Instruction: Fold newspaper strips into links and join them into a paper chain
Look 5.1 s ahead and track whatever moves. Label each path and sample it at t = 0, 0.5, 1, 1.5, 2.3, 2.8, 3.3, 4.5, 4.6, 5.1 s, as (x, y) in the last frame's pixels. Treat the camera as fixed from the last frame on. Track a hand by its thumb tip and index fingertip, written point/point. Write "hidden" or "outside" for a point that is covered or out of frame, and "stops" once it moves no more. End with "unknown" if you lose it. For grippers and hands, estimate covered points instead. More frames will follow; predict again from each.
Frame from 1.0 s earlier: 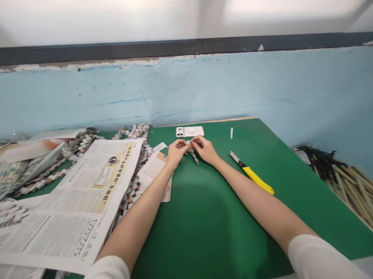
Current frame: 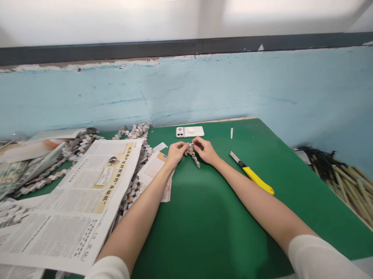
right hand: (193, 145)/(194, 147) (191, 145)/(193, 148) (191, 147)/(193, 150) (192, 145)/(193, 148) (190, 146)/(192, 149) (191, 143)/(197, 150) (190, 145)/(197, 152) (191, 143)/(192, 149) (191, 143)/(192, 149) (191, 143)/(190, 139)

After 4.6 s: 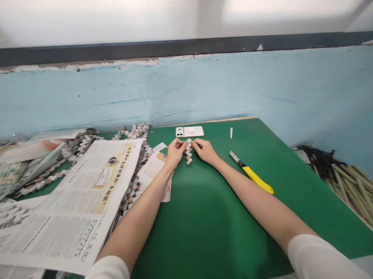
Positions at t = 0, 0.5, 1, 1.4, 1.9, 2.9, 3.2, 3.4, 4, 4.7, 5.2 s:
left hand: (189, 142)/(183, 146) (190, 142)/(185, 145) (192, 143)/(186, 145) (195, 147)/(189, 148) (195, 146)/(190, 147) stops
right hand: (191, 143)/(192, 149) (191, 143)/(189, 139) (191, 144)/(191, 142) (192, 142)/(193, 138) (193, 141)/(194, 137) (193, 141)/(190, 143) (191, 144)/(189, 144) (190, 145)/(190, 143) (192, 145)/(194, 143) stops

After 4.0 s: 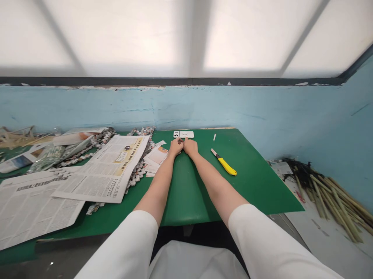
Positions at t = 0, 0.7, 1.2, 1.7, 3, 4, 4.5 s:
short zigzag paper chain: (180, 143) (180, 144) (181, 149) (183, 155) stops
bunch of cut newspaper pieces: (156, 158) (156, 158) (156, 158) (156, 158) (158, 159) (176, 148) (178, 152)
left hand: (185, 144)/(184, 142) (183, 145)/(184, 143) (183, 144)/(185, 143) (174, 154)/(172, 147) (176, 151)/(176, 148) (175, 150)/(175, 153) (172, 147)/(171, 155)
right hand: (184, 142)/(186, 142) (183, 142)/(187, 142) (186, 142)/(188, 143) (189, 149)/(190, 150) (188, 149)/(187, 145) (189, 145)/(186, 144) (190, 145)/(189, 145)

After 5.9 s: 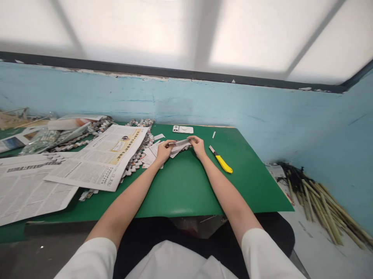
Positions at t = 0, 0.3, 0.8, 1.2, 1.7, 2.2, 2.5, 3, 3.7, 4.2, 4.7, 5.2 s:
bunch of cut newspaper pieces: (177, 149) (176, 150) (174, 152) (169, 153) (161, 143) (157, 147) stops
left hand: (173, 146)/(175, 143) (171, 149)/(177, 147) (171, 147)/(177, 147) (176, 145)/(178, 143) (167, 145)/(166, 142) (179, 147)/(180, 143) (179, 148)/(178, 144) (179, 147)/(177, 144) (179, 147)/(177, 144) (179, 146)/(178, 151) (179, 147)/(178, 151) (176, 144)/(176, 147)
right hand: (189, 140)/(188, 140) (191, 141)/(189, 141) (186, 140)/(187, 135) (185, 142)/(185, 137) (187, 140)/(187, 135) (184, 143)/(183, 137) (183, 143)/(183, 137) (182, 142)/(184, 136) (183, 142)/(184, 136) (184, 141)/(186, 135) (179, 144)/(179, 144) (188, 138)/(187, 138)

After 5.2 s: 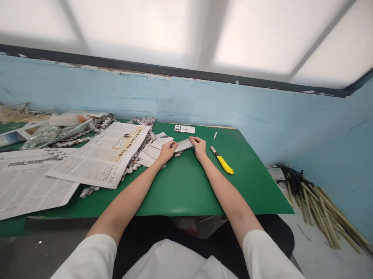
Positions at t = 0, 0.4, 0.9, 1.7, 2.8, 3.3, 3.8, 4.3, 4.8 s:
right hand: (190, 138)/(189, 138) (190, 137)/(189, 138) (190, 137)/(189, 142) (191, 141)/(189, 142) (185, 140)/(185, 146) stops

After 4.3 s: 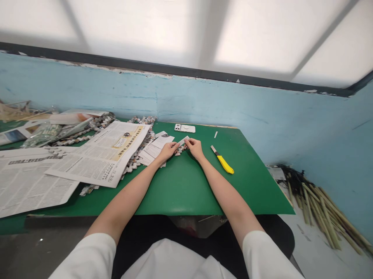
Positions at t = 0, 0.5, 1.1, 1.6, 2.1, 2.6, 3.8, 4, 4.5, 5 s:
left hand: (181, 143)/(179, 149) (181, 144)/(180, 149) (183, 145)/(180, 151) (180, 143)/(181, 147) (177, 141)/(178, 140) (177, 141)/(177, 138) (177, 142)/(181, 143) (181, 144)/(182, 143) (182, 146)/(183, 146) (183, 146)/(183, 147)
right hand: (185, 139)/(185, 146) (185, 139)/(185, 146) (181, 141)/(181, 144) (191, 135)/(189, 139) (190, 138)/(188, 138) (191, 139)/(188, 137) (193, 140)/(191, 139) (192, 139)/(190, 140) (188, 137)/(185, 138) (187, 138)/(184, 139)

